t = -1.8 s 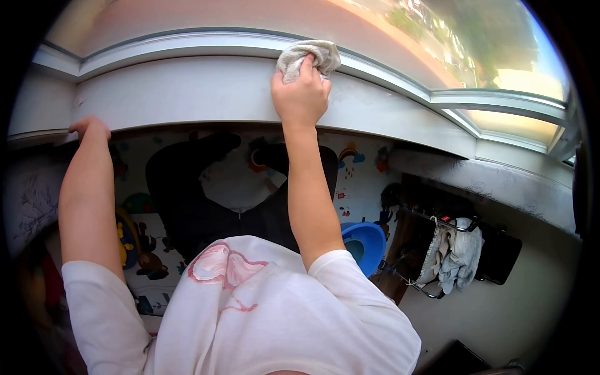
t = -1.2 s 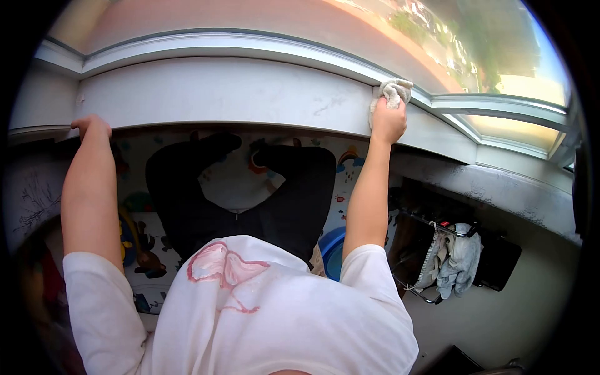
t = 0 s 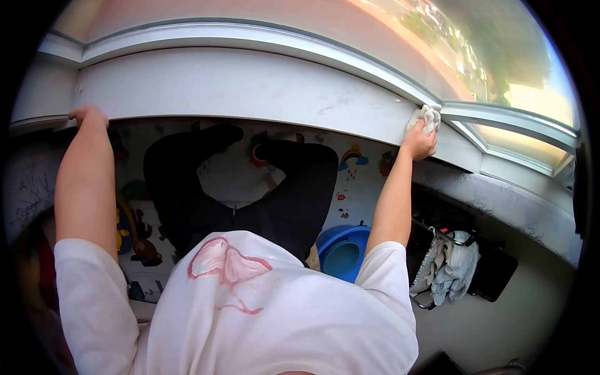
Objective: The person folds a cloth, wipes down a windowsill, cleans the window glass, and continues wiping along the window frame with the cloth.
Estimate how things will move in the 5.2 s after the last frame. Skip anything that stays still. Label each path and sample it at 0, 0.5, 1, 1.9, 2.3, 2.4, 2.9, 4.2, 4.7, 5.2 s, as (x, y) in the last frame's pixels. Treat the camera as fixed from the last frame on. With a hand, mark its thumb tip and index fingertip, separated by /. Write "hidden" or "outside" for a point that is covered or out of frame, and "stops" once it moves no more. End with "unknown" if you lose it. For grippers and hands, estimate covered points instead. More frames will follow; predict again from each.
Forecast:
off-white cleaning cloth: (426, 119) (245, 55) (388, 105) (214, 65) (164, 59) (144, 61) (174, 67) (184, 84) (393, 106) (347, 94)
left hand: (85, 106)/(105, 109) (83, 109)/(104, 111) (81, 112)/(103, 111) (70, 118)/(93, 113) (70, 120)/(94, 115) (70, 121)/(93, 116) (69, 121)/(90, 118) (73, 120)/(88, 121) (79, 114)/(86, 122) (76, 120)/(86, 119)
right hand: (420, 120)/(429, 127) (234, 79)/(248, 67) (386, 114)/(396, 117) (212, 82)/(222, 65) (162, 68)/(176, 52) (143, 78)/(149, 56) (171, 89)/(170, 71) (184, 112)/(177, 89) (388, 101)/(401, 103) (340, 111)/(346, 95)

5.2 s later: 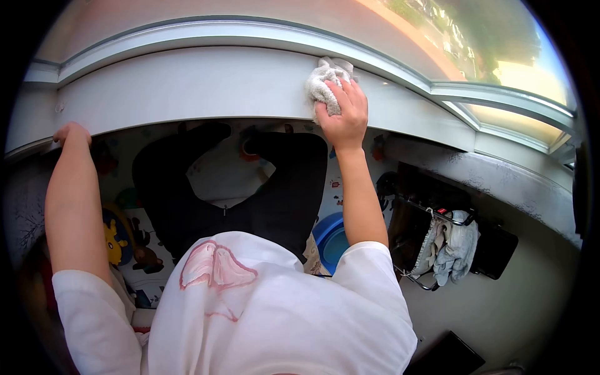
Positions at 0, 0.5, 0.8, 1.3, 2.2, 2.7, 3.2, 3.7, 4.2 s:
off-white cleaning cloth: (330, 82) (421, 107) (404, 102) (440, 124) (366, 93) (204, 72) (254, 100) (130, 83) (177, 100)
right hand: (325, 100)/(329, 83) (418, 107)/(426, 109) (397, 107)/(406, 102) (436, 118)/(443, 120) (354, 103)/(365, 96) (185, 95)/(195, 81) (254, 125)/(254, 112) (107, 114)/(113, 100) (179, 110)/(182, 98)

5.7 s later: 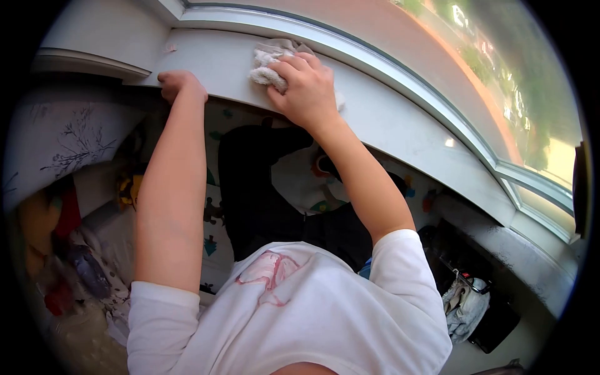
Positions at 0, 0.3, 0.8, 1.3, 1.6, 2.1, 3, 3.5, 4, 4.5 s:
off-white cleaning cloth: (277, 67) (255, 59) (210, 50) (212, 54) (210, 78) (176, 78) (193, 82) (178, 83) (173, 77) (170, 71)
left hand: (163, 81)/(181, 79) (162, 83)/(183, 79) (160, 83)/(182, 79) (155, 83)/(178, 79) (158, 149)/(170, 135) (189, 171)/(196, 163) (163, 121)/(147, 97) (178, 109)/(155, 86) (163, 99)/(151, 79) (163, 92)/(150, 75)
right hand: (269, 86)/(269, 69) (246, 75)/(242, 59) (209, 73)/(203, 58) (208, 69)/(201, 56) (202, 96)/(195, 80) (168, 98)/(162, 82) (174, 96)/(176, 82) (173, 91)/(174, 79) (170, 86)/(165, 69) (168, 85)/(167, 71)

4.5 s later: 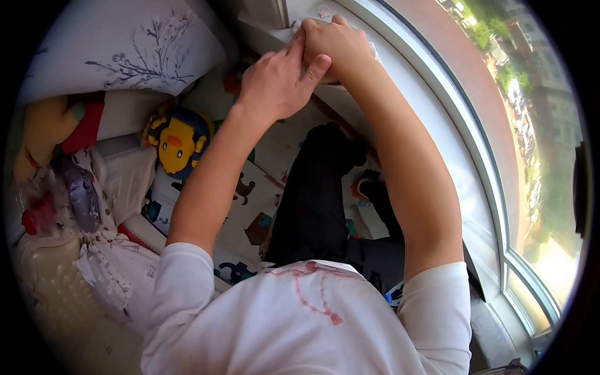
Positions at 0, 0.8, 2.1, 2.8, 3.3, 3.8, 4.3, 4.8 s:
off-white cleaning cloth: (330, 45) (331, 53) (338, 45) (336, 63) (343, 63) (344, 61) (346, 71) (343, 65)
left hand: (334, 68)/(301, 31) (333, 77)/(311, 40) (352, 51)/(308, 30) (353, 75)/(310, 46) (365, 82)/(316, 47) (373, 81)/(315, 55) (366, 85)/(315, 49) (363, 78)/(310, 49)
right hand: (311, 55)/(314, 39) (313, 71)/(323, 39) (317, 55)/(320, 39) (316, 70)/(321, 55) (324, 68)/(328, 55) (328, 68)/(329, 59) (325, 74)/(328, 59) (322, 71)/(325, 57)

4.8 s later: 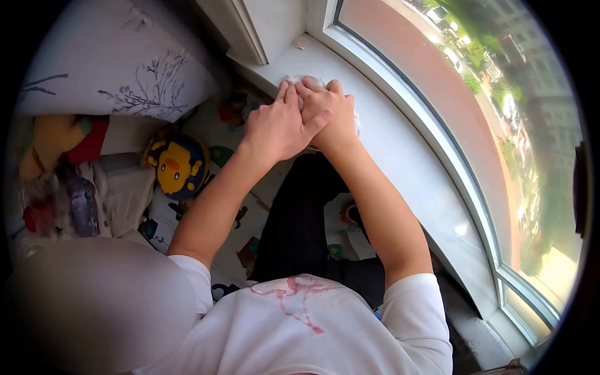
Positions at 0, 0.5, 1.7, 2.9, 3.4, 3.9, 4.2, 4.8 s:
left hand: (327, 109)/(286, 84) (322, 97)/(284, 77) (322, 81)/(284, 77) (316, 82)/(279, 77) (313, 75)/(279, 62) (312, 78)/(281, 67) (319, 95)/(285, 79) (320, 76)/(288, 65)
right hand: (296, 104)/(299, 90) (293, 100)/(296, 87) (292, 92)/(297, 83) (290, 96)/(292, 79) (291, 87)/(292, 71) (292, 88)/(295, 75) (296, 101)/(298, 85) (297, 89)/(299, 76)

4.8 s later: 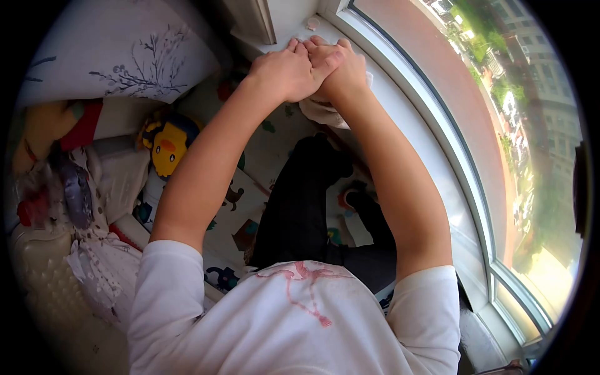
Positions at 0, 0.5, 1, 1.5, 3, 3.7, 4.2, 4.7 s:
off-white cleaning cloth: (328, 86) (342, 78) (334, 84) (345, 88) (353, 109) (407, 155) (453, 209) (463, 225)
left hand: (335, 59)/(297, 45) (352, 61)/(311, 37) (344, 97)/(304, 64) (362, 70)/(321, 44) (357, 113)/(327, 76) (419, 184)/(394, 132) (456, 237)/(448, 190) (465, 241)/(461, 210)
right hand: (307, 71)/(309, 58) (323, 65)/(321, 41) (316, 87)/(318, 71) (328, 70)/(332, 50) (330, 104)/(336, 88) (395, 149)/(406, 135) (448, 203)/(455, 194) (463, 221)/(466, 212)

